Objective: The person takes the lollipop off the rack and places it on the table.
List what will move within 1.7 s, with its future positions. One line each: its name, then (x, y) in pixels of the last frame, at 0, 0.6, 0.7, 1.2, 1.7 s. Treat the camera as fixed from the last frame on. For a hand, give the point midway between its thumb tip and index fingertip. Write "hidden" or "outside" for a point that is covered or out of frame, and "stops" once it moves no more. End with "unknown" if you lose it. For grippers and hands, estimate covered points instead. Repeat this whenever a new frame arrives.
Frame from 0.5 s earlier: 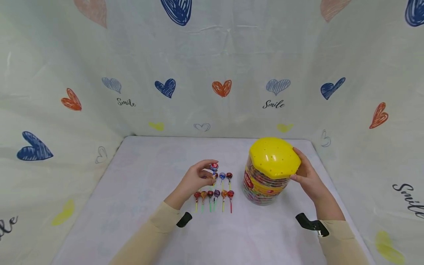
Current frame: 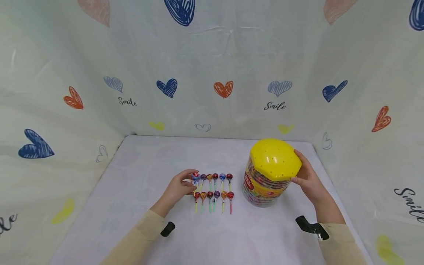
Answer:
red and blue lollipop with yellow stick: (195, 177) (189, 190) (189, 191) (188, 197) (189, 197)
left hand: (195, 181) (188, 194) (187, 196) (188, 200) (188, 201)

